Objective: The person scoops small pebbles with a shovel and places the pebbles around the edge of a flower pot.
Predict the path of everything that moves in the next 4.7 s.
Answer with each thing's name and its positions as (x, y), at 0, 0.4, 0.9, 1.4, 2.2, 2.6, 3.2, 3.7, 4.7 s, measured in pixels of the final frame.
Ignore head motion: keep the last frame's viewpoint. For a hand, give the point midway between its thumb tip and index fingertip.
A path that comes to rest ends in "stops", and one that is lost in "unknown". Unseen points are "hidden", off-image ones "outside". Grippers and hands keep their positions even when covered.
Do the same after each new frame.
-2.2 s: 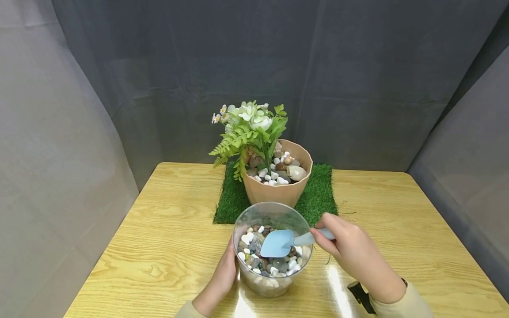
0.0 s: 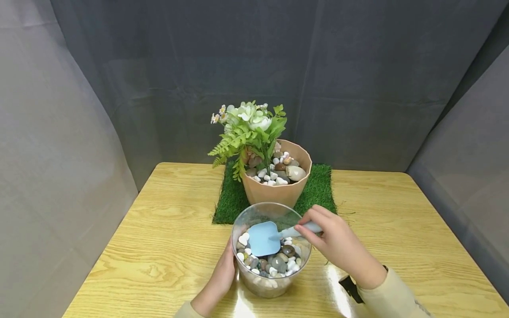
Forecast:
light blue plastic shovel: (275, 237) (275, 237) (273, 237) (272, 245) (272, 244) (271, 243) (270, 244) (273, 250) (277, 248)
right hand: (305, 226) (309, 226) (313, 220) (311, 225) (305, 218) (305, 220) (306, 222) (308, 221) (314, 220)

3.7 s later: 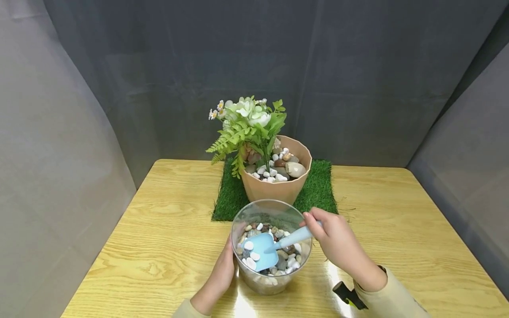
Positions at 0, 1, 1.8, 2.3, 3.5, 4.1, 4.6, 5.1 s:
light blue plastic shovel: (273, 247) (277, 246) (276, 244) (276, 241) (275, 237) (278, 237) (280, 228) (296, 199)
right hand: (308, 219) (314, 217) (314, 215) (315, 214) (315, 212) (318, 213) (325, 206) (343, 187)

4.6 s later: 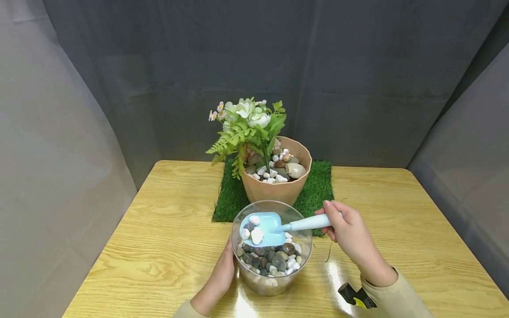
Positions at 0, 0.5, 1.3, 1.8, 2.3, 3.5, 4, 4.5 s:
light blue plastic shovel: (280, 229) (296, 200) (294, 176) (289, 175) (287, 176) (285, 166) (287, 167) (284, 164)
right hand: (325, 207) (343, 188) (336, 165) (329, 165) (325, 169) (311, 150) (310, 150) (304, 154)

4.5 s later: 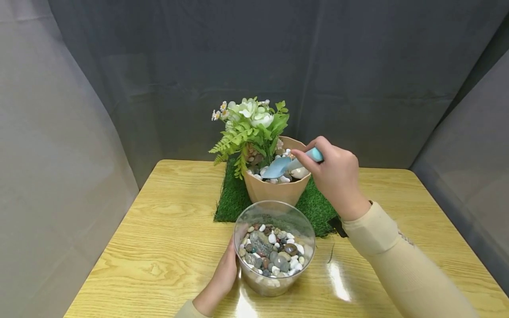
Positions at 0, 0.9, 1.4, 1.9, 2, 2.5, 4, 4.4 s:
light blue plastic shovel: (287, 164) (300, 218) (305, 241) (306, 245) (306, 246) (298, 241) (295, 232) (295, 231)
right hand: (307, 154) (345, 196) (342, 224) (341, 233) (339, 234) (322, 238) (322, 208) (322, 206)

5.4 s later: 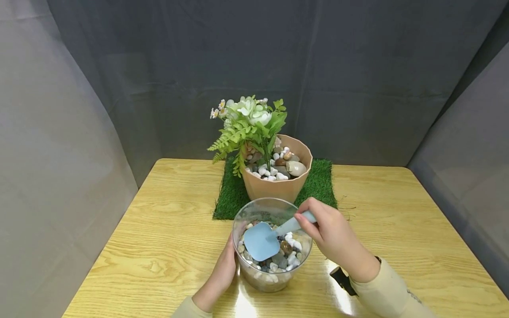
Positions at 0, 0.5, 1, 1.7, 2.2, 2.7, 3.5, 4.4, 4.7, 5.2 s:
right hand: (304, 214) (302, 210) (308, 207) (309, 212) (316, 206) (304, 221) (312, 207) (306, 211) (302, 219) (313, 208)

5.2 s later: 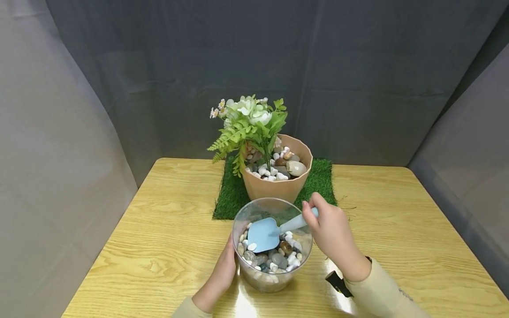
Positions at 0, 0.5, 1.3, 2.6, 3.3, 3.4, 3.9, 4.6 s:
light blue plastic shovel: (275, 231) (276, 233) (284, 217) (320, 164) (318, 188) (325, 192) (343, 213) (338, 221)
right hand: (314, 208) (317, 206) (333, 193) (368, 168) (371, 192) (378, 195) (393, 218) (376, 222)

